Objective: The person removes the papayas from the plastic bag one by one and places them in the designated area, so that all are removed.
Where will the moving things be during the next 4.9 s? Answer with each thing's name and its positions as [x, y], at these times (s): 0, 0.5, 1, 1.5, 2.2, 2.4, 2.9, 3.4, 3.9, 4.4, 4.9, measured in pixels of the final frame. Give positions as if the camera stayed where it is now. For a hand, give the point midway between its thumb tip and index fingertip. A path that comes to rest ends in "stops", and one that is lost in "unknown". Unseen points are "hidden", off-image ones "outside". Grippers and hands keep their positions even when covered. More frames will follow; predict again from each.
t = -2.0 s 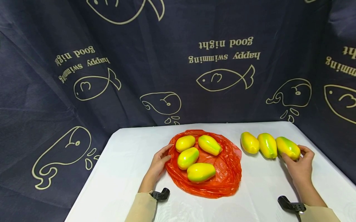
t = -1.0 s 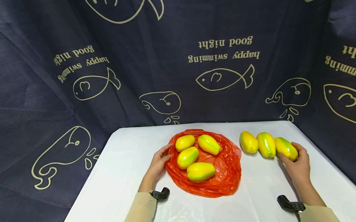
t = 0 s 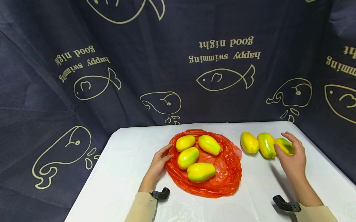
right hand: [282, 139] [263, 140] [249, 144] [233, 151] [217, 160] [213, 163] [207, 167] [205, 169] [205, 169] [206, 169] [208, 167]

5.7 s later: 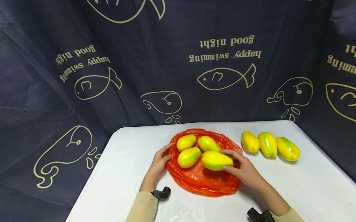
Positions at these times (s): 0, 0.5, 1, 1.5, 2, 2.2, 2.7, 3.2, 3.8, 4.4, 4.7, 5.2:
long yellow-green papaya: [217, 161] [228, 157] [240, 157] [251, 158] [262, 161] [265, 162] [271, 163] [273, 162] stops
right hand: [222, 160] [234, 157] [245, 157] [257, 158] [268, 160] [271, 161] [277, 162] [278, 160] [279, 160] [281, 157] [277, 153] [263, 150]

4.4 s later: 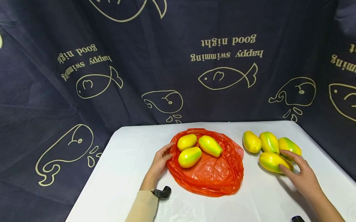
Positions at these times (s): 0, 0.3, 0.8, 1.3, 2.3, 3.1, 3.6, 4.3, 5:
left hand: [174, 149] [174, 149] [174, 149] [174, 149] [174, 149] [174, 150] [174, 149] [174, 140] [184, 137]
right hand: [282, 158] [278, 154] [264, 150] [248, 145] [234, 146] [233, 150] stops

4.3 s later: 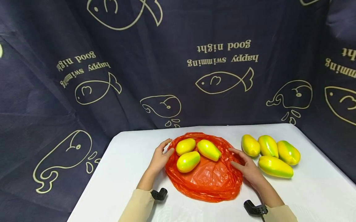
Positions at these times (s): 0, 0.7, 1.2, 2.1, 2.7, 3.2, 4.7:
small yellow papaya: [186, 147] [186, 147] [186, 146] [186, 146] [185, 146] [182, 143] [152, 145]
left hand: [172, 144] [182, 141] [183, 142] [184, 144] [183, 144] [178, 141] [148, 145]

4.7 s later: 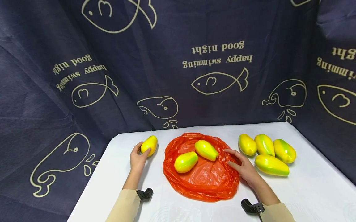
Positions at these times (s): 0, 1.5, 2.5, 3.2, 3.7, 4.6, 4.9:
left hand: [146, 146] [142, 148] [149, 136] [172, 142] [181, 151] [186, 161] [186, 161]

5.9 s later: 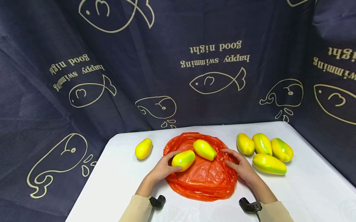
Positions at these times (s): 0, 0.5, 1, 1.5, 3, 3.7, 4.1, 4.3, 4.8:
yellow-green papaya: [184, 160] [177, 152] [167, 144] [159, 142] [159, 146] stops
left hand: [183, 160] [175, 152] [165, 144] [157, 143] [158, 147] [158, 147] [157, 145] [157, 145] [157, 140]

